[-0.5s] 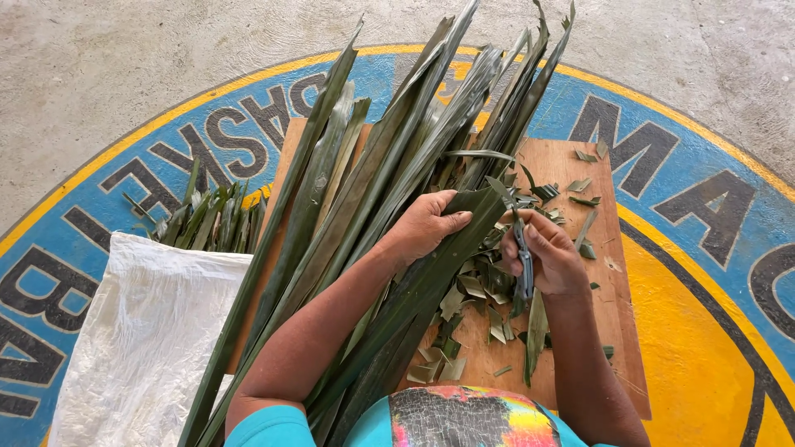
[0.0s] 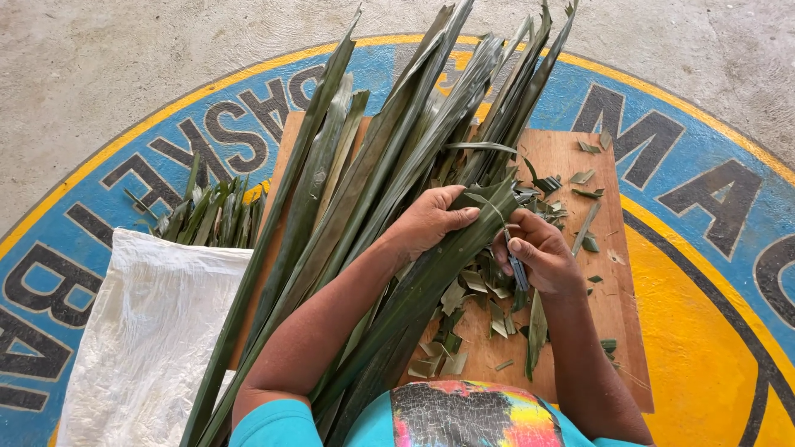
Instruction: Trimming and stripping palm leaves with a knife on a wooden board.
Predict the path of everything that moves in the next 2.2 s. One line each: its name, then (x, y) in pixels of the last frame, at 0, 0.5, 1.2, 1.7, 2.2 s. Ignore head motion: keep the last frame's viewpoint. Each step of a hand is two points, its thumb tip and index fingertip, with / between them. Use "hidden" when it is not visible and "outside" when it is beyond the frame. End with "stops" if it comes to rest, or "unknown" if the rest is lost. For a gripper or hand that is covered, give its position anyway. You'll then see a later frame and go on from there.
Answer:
bunch of dark green palm leaves: (422, 286) (419, 289) (422, 301) (413, 313) (384, 347)
small blue-grey knife: (517, 264) (508, 256) (526, 257) (538, 257) (543, 249)
left hand: (478, 210)/(485, 206) (486, 226)/(490, 213) (495, 246)/(502, 226) (489, 249)/(486, 243) (486, 262)/(483, 247)
right hand: (516, 239)/(494, 218) (507, 246)/(502, 233) (516, 238)/(521, 206) (531, 228)/(519, 205) (537, 215)/(527, 193)

